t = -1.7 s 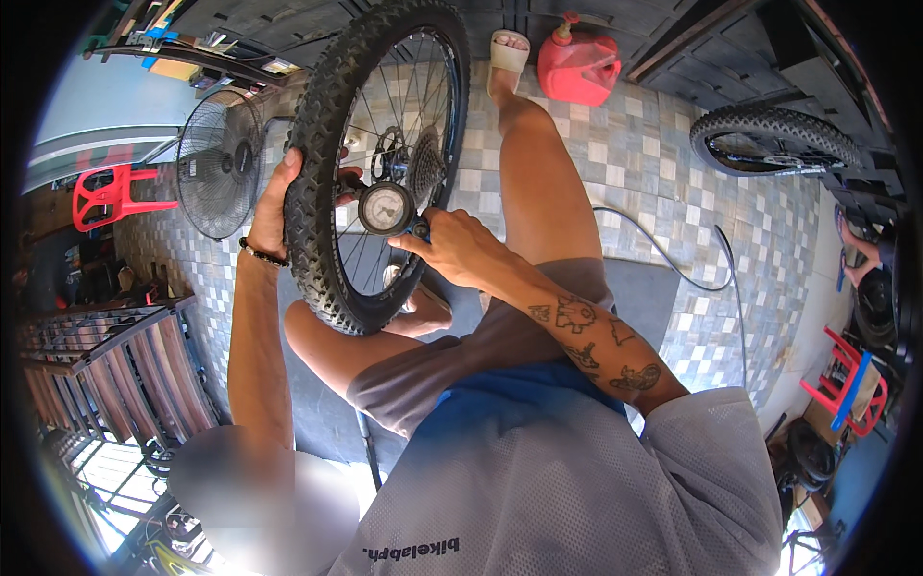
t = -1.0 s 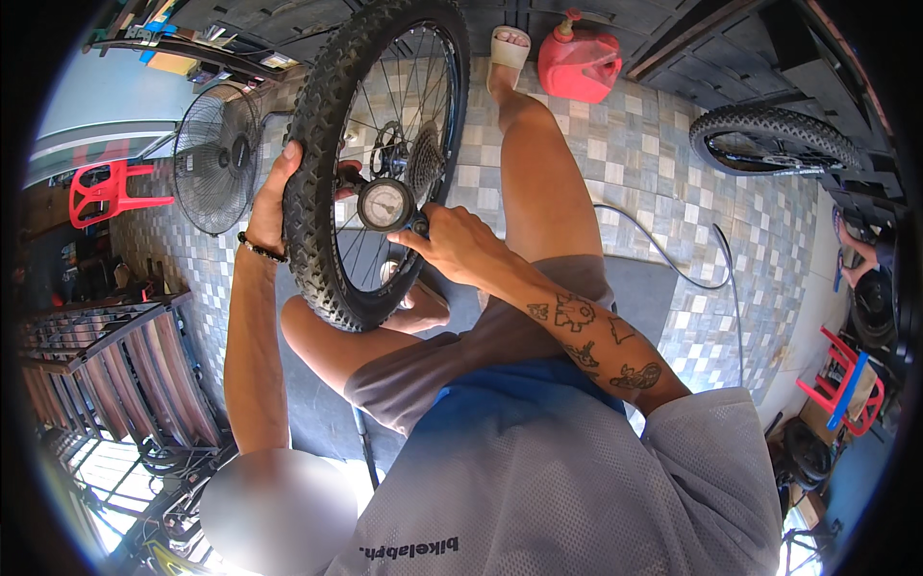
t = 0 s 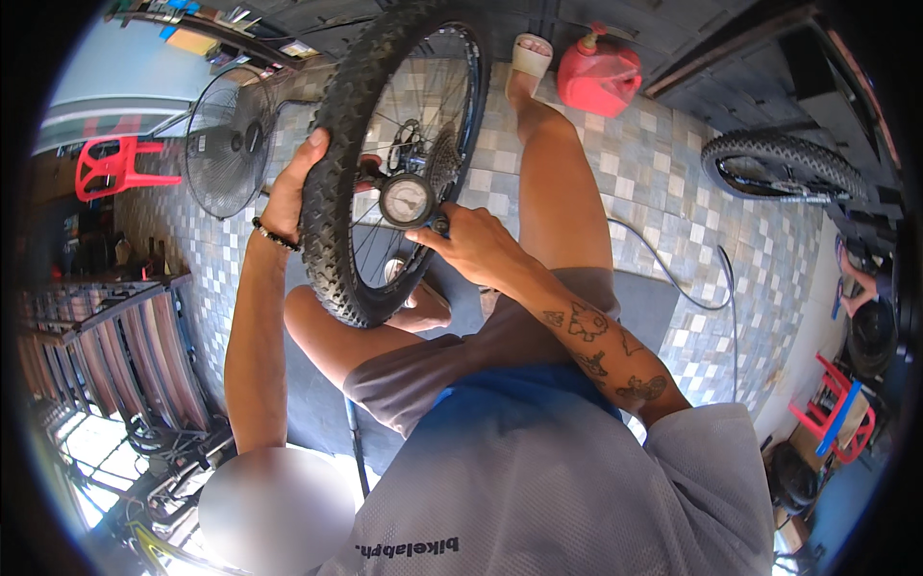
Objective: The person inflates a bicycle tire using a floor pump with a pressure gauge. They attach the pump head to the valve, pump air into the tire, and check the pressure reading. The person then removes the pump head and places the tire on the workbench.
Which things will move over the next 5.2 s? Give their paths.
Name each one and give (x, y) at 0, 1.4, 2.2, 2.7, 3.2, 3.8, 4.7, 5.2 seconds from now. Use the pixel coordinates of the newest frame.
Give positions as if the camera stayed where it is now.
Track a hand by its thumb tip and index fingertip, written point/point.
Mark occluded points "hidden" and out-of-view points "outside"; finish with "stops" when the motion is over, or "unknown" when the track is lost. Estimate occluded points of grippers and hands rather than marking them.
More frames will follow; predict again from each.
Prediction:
bicycle rear wheel with knobby tire: (395, 161) (406, 133) (389, 93) (389, 30) (393, 6) stops
tire inflator with pressure gauge: (407, 202) (645, 117) (672, 195) (725, 275) hidden hidden hidden hidden
black air hose: (704, 305) (723, 313) (722, 323) (721, 323) (694, 312) (825, 250) stops
left hand: (313, 129)/(358, 128) (351, 115)/(304, 101) (344, 50)/(315, 15) outside (393, 136)/(381, 116) (569, 258)/(558, 244) (595, 222)/(565, 222) (605, 189)/(587, 187)
right hand: (409, 236)/(448, 232) (582, 159)/(577, 157) (601, 212)/(599, 220) (654, 269)/(635, 277) (794, 13)/(795, 26) outside (646, 166)/(652, 171) (648, 198)/(653, 199)

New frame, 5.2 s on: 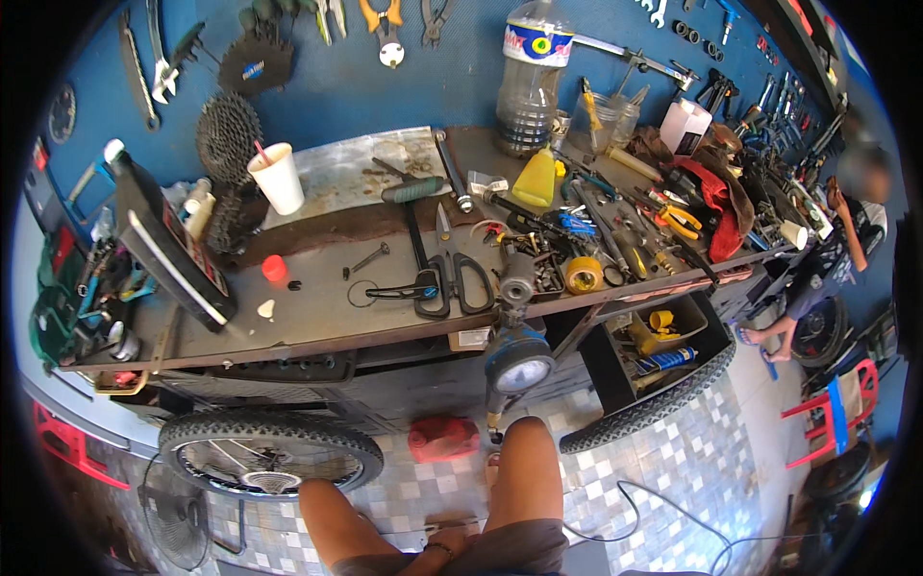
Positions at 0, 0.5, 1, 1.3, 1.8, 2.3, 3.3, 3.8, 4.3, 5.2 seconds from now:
tire inflator with pressure gauge: (519, 366) (519, 366) (519, 366) (519, 366) (496, 350) (496, 353) (505, 349) (506, 350) (503, 349) (463, 478)
green T-handle hex key: (411, 190) (360, 194) (271, 205) (335, 475) (408, 415) (463, 333) (406, 379) (480, 439) (483, 436) (452, 504)
left hand: (480, 534)/(468, 532) (433, 179)/(412, 156) (299, 219)/(279, 193) (385, 452)/(353, 436) (422, 388)/(434, 382) (432, 408)/(467, 358) (454, 368)/(451, 354) (386, 395)/(429, 328) (498, 448)/(450, 370) (458, 507)/(465, 473)
right hand: (524, 514)/(532, 506) (530, 449)/(538, 425) (460, 407)/(531, 332) (560, 298)/(550, 241) (508, 221)/(472, 271) (505, 227)/(476, 269) (527, 230)/(491, 252) (518, 225)/(488, 263) (513, 228)/(484, 266) (437, 390)/(422, 423)

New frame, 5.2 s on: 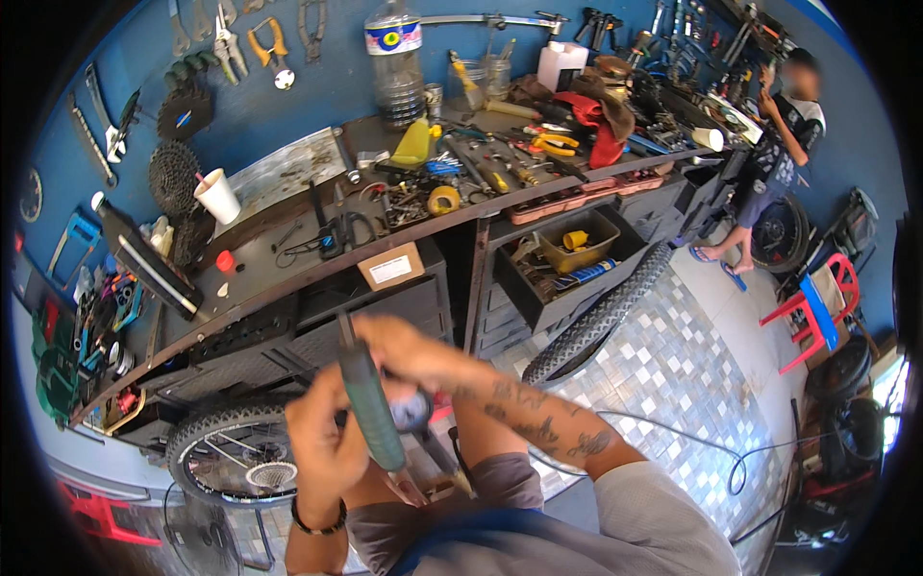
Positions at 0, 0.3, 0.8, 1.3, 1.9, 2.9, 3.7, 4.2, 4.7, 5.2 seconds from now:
tire inflator with pressure gauge: (408, 409) (412, 443) (419, 429) (383, 461) stops
green T-handle hex key: (369, 403) (390, 421) (387, 392) (352, 405) (318, 449) (280, 439) (223, 315) (267, 232) stops
left hand: (366, 397)/(364, 365) (383, 415)/(379, 404) (384, 400)/(383, 388) (353, 422)/(353, 414) (332, 434)/(323, 432) (304, 428)/(310, 428) (231, 364)/(243, 360) (243, 242)/(238, 236) (338, 430)/(339, 419) (346, 431)/(344, 418)
right hand: (353, 321)/(352, 355) (372, 377)/(368, 402) (380, 378)/(383, 394) (353, 416)/(355, 427) (351, 437)/(339, 419) (347, 432)/(339, 423) (350, 428)/(342, 423) (351, 425)/(343, 420) (357, 414)/(351, 407) (364, 411)/(356, 406)

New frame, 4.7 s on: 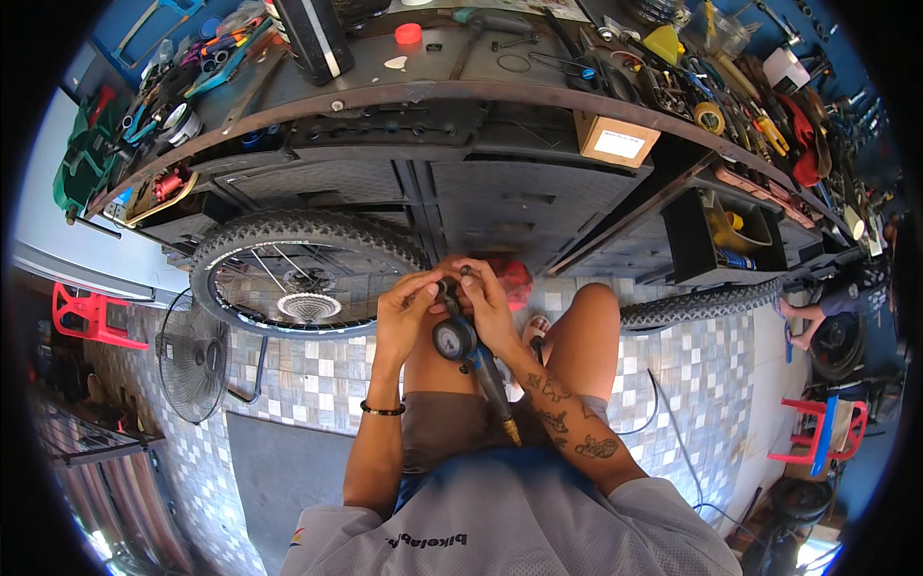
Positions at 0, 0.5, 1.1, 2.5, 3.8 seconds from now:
tire inflator with pressure gauge: (454, 340) (456, 340) (472, 341) (428, 342) (450, 350)
left hand: (433, 288)/(440, 275) (441, 291)/(445, 276) (448, 290)/(449, 274) (407, 294)/(407, 282) (421, 307)/(422, 287)
right hand: (464, 278)/(457, 267) (472, 277)/(463, 267) (482, 273)/(466, 269) (753, 157)/(749, 151) (442, 292)/(438, 286)

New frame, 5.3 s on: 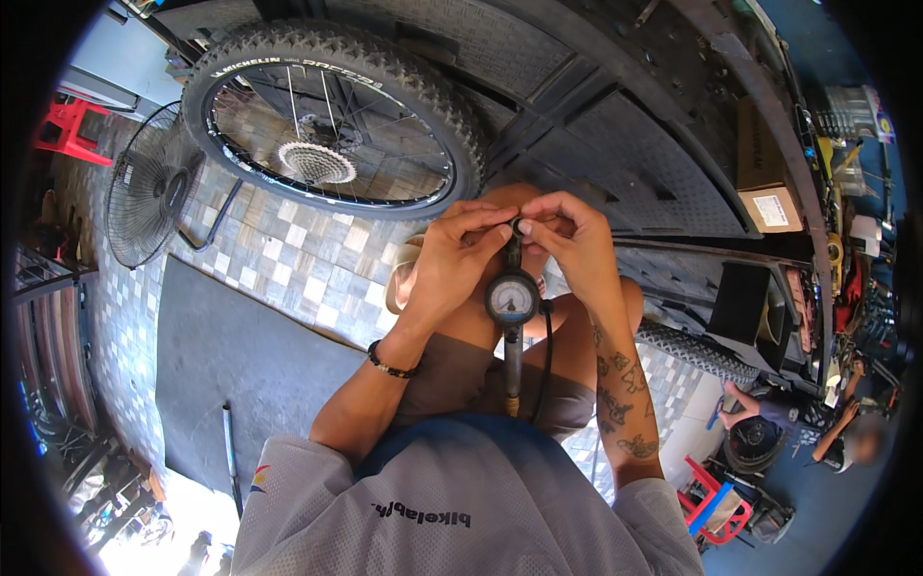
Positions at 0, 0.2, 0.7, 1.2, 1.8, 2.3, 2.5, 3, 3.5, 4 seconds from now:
left hand: (506, 233)/(512, 210) (504, 234)/(512, 214) (506, 236)/(512, 216) (500, 235)/(507, 216) (493, 234)/(500, 214) (490, 239)/(498, 216) (492, 241)/(500, 215) (497, 239)/(504, 215) (498, 236)/(505, 216) (495, 227)/(494, 215)
right hand: (524, 223)/(526, 212) (523, 224)/(524, 218) (521, 227)/(524, 222) (519, 229)/(516, 219) (512, 234)/(510, 220) (512, 243)/(509, 224) (512, 244)/(509, 226) (518, 236)/(517, 226) (523, 234)/(522, 223) (538, 236)/(537, 222)

